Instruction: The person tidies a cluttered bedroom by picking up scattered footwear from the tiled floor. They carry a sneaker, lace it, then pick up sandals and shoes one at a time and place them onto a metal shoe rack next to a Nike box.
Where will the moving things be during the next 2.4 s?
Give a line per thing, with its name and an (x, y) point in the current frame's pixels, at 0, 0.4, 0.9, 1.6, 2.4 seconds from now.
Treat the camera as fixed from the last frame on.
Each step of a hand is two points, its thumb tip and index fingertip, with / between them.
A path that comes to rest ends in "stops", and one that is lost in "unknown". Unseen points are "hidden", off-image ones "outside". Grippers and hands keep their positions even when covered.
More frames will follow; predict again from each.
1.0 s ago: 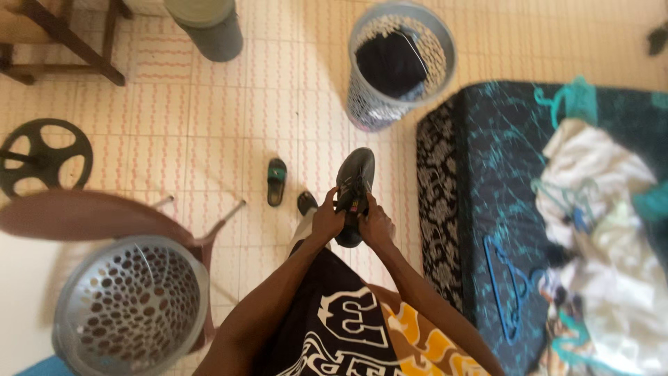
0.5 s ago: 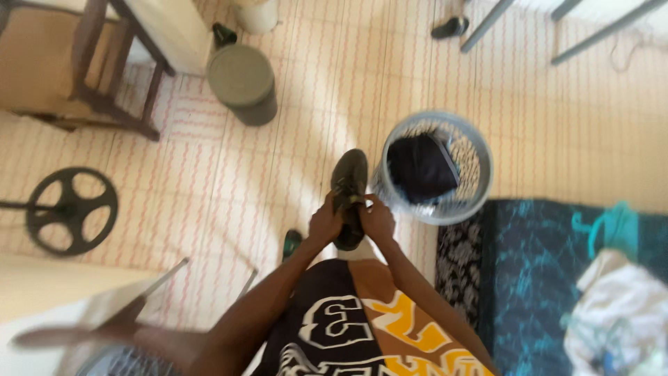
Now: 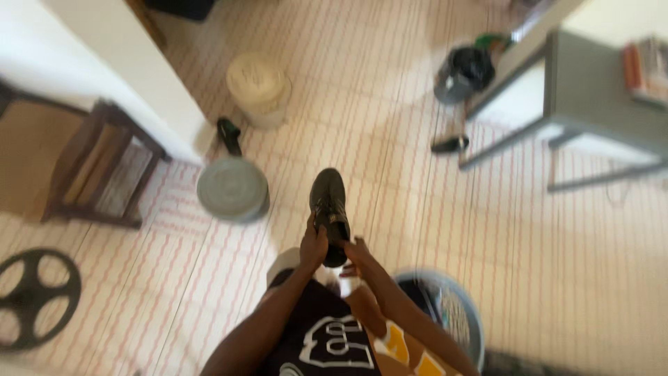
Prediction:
black sneaker: (330, 213) (336, 95) (356, 4) outside outside
left hand: (323, 225)/(313, 210) (333, 108)/(319, 96) (358, 16)/(341, 14) outside outside
right hand: (339, 241)/(354, 235) (343, 128)/(339, 129) (359, 27)/(361, 31) outside outside

